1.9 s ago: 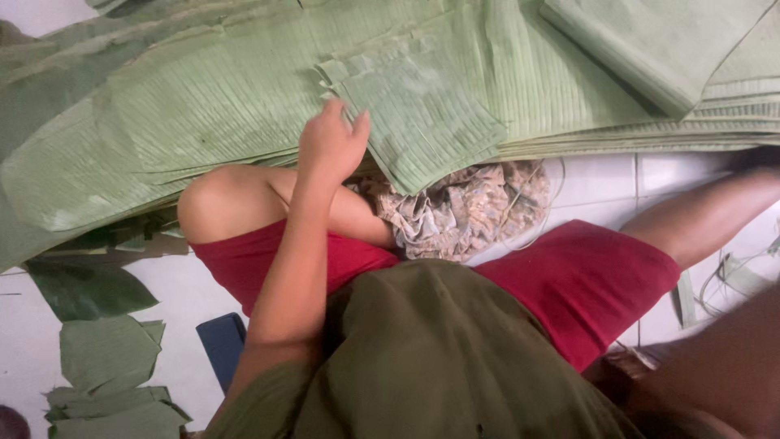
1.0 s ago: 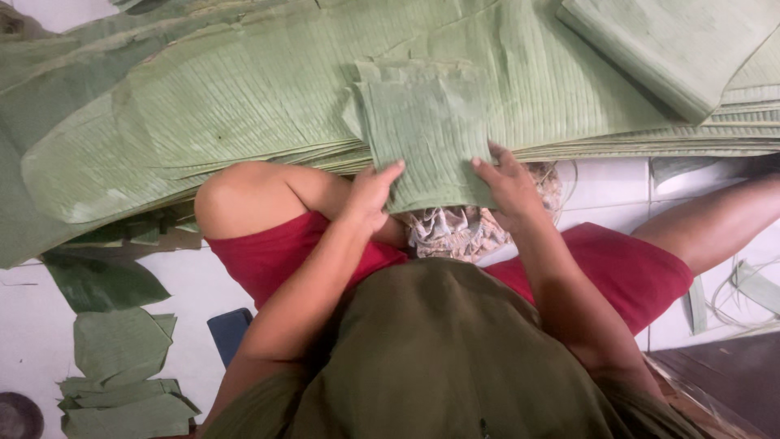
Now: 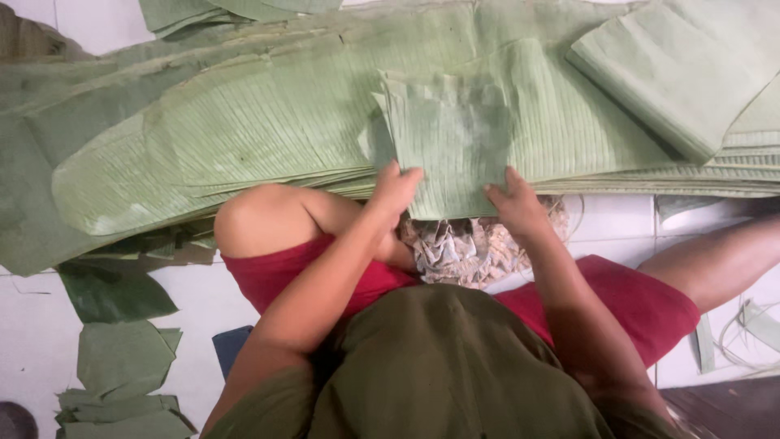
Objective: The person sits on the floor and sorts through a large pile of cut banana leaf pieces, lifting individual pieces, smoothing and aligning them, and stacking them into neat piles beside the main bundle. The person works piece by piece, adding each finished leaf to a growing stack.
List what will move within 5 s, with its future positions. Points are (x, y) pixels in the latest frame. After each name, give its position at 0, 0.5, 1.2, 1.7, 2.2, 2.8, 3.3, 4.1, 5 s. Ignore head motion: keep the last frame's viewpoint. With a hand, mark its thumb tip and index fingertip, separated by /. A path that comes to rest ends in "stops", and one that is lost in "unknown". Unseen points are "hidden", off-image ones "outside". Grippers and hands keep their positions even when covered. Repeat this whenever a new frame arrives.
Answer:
stack of square banana leaf pieces: (448, 146) (367, 17) outside outside outside stops
left hand: (422, 167)/(422, 159) (304, 54)/(303, 40) (161, 11)/(159, 8) outside outside outside outside outside outside
right hand: (489, 188)/(505, 172) (462, 157)/(467, 133) (477, 176)/(476, 152) (471, 176)/(473, 152) (474, 183)/(475, 158) (476, 181)/(476, 157) (474, 181)/(476, 158) (473, 180)/(473, 154) (472, 174)/(473, 152)

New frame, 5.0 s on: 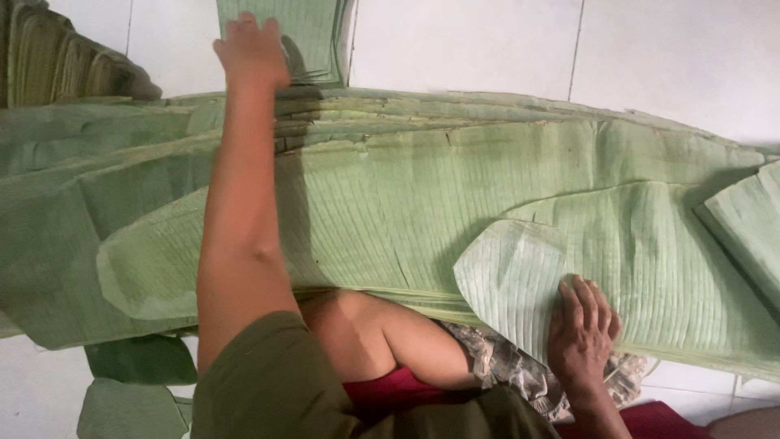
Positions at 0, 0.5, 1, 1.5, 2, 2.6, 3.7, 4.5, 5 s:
rounded pale banana leaf tip: (512, 280) (512, 280) (482, 268) (515, 266) (510, 263) (519, 278) (135, 422) outside outside
loose square banana leaf sheet: (280, 34) (280, 38) (288, 82) (288, 82) hidden hidden hidden hidden hidden
long folded banana leaf: (695, 268) (695, 268) (695, 268) (694, 264) (683, 263) (671, 275) (647, 253) (619, 246) (632, 248)
left hand: (278, 56)/(268, 13) (288, 47)/(285, 25) (468, 330)/(524, 277) (523, 321)/(544, 265) (533, 282)/(547, 261) (537, 316)/(549, 279) (217, 400)/(151, 398) (551, 284)/(560, 247) (560, 296)/(580, 282)
right hand: (559, 309)/(564, 285) (554, 310)/(558, 281) (566, 340)/(562, 332) (595, 328)/(577, 334) (599, 325)/(597, 316) (674, 384)/(657, 387) (570, 360)/(563, 352) (531, 402)/(531, 402) (635, 347)/(618, 335)

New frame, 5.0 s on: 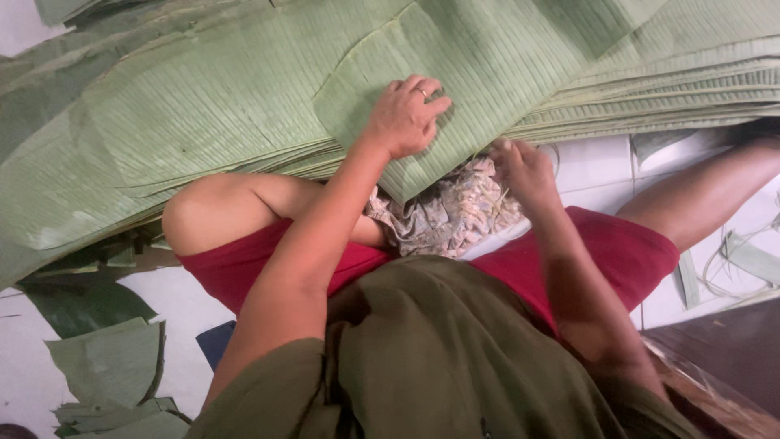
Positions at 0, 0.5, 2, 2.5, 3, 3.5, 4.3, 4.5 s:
long folded banana leaf: (500, 67) (536, 55) (484, 63) (524, 46) (479, 91) (471, 79) (527, 43) (529, 77)
stack of torn banana leaf rectangles: hidden (387, 118) (384, 119) (382, 107) (386, 160) (379, 103) (387, 108) (377, 109)
left hand: (430, 124)/(444, 105) (432, 117)/(438, 90) (439, 127)/(450, 109) (442, 128)/(448, 102) outside (413, 102)/(416, 73) (443, 123)/(452, 91) (427, 90)/(424, 67)
right hand: (508, 147)/(498, 146) (567, 139)/(558, 137) (513, 116)/(509, 119) (527, 128)/(520, 131) (453, 217)/(446, 222) (500, 227)/(497, 222) (541, 123)/(533, 127) (555, 189)/(546, 195)

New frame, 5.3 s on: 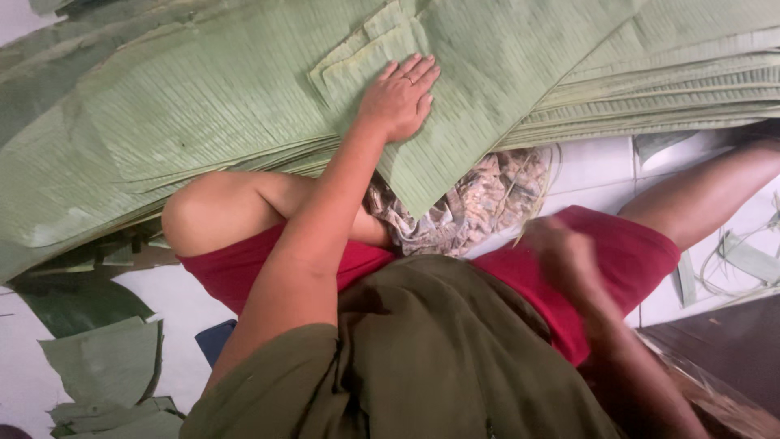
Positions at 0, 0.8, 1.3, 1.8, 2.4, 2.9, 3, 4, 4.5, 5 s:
long folded banana leaf: (487, 79) (544, 56) (470, 86) (469, 94) (472, 80) (529, 127) (533, 110) (526, 73) (523, 75) (441, 119)
stack of torn banana leaf rectangles: (390, 104) (395, 106) (384, 95) (391, 99) (393, 100) (401, 112) stops
left hand: (428, 98)/(434, 68) (447, 117)/(453, 81) (438, 88)/(441, 52) (437, 101)/(441, 72) (455, 124)/(467, 107) (432, 86)/(438, 32) (432, 80)/(433, 27) (441, 99)/(432, 41) (409, 10)/outside (406, 65)/(385, 24)
right hand: (540, 222)/(526, 222) (543, 153)/(538, 160) (448, 208)/(441, 205) (557, 228)/(559, 233) (508, 120)/(504, 123) (547, 215)/(540, 218) (539, 200)/(530, 201) (494, 146)/(495, 168) (479, 193)/(483, 198) (436, 206)/(432, 220)

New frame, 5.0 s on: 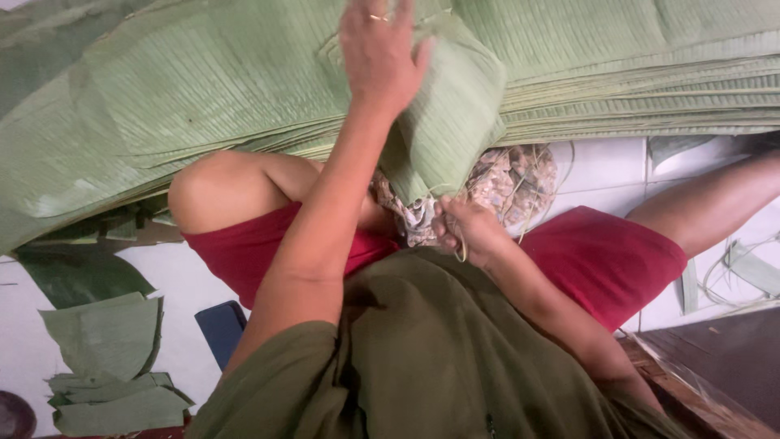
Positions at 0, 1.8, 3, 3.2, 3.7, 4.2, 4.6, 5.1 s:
long folded banana leaf: (453, 110) (448, 131) (430, 130) (431, 141) (449, 89) (437, 135) (448, 165) (416, 120)
stack of torn banana leaf rectangles: (402, 104) (401, 74) (405, 69) (424, 84) (483, 42) (452, 69) (431, 73) outside
left hand: (421, 52)/(402, 8) (466, 100)/(476, 68) (388, 142)/(362, 123) (391, 133)/(376, 121) (394, 108)/(392, 82) (388, 115)/(399, 102) (384, 94)/(394, 95) (336, 100)/(338, 103)
right hand: (443, 198)/(438, 213) (745, 98)/(732, 110) (458, 99)/(483, 81) (469, 112)/(474, 96) (487, 114)/(495, 90) (473, 133)/(479, 118) (494, 149)/(494, 133) (438, 93)/(435, 87)

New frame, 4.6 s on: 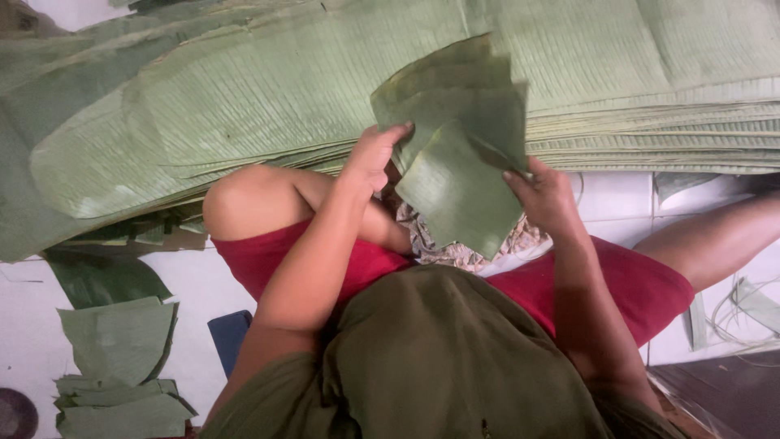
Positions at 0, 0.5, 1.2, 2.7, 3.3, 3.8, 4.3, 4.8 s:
long folded banana leaf: (463, 189) (436, 146) (412, 127) hidden hidden hidden hidden hidden
stack of torn banana leaf rectangles: (453, 104) (431, 25) outside outside outside stops
long round-tipped banana leaf: (323, 83) (323, 83) (323, 83) (323, 83) (323, 83) (350, 63) (546, 85) (601, 88)
left hand: (407, 121)/(415, 122) (363, 124)/(364, 127) outside outside outside (418, 134)/(417, 121) (453, 158)/(478, 127) (478, 155)/(503, 133)
right hand: (507, 176)/(508, 161) (457, 122)/(454, 117) (445, 122)/(457, 116) (438, 129)/(438, 106) (450, 120)/(444, 105) (490, 136)/(485, 126) (624, 141)/(613, 148) (542, 149)/(526, 157)

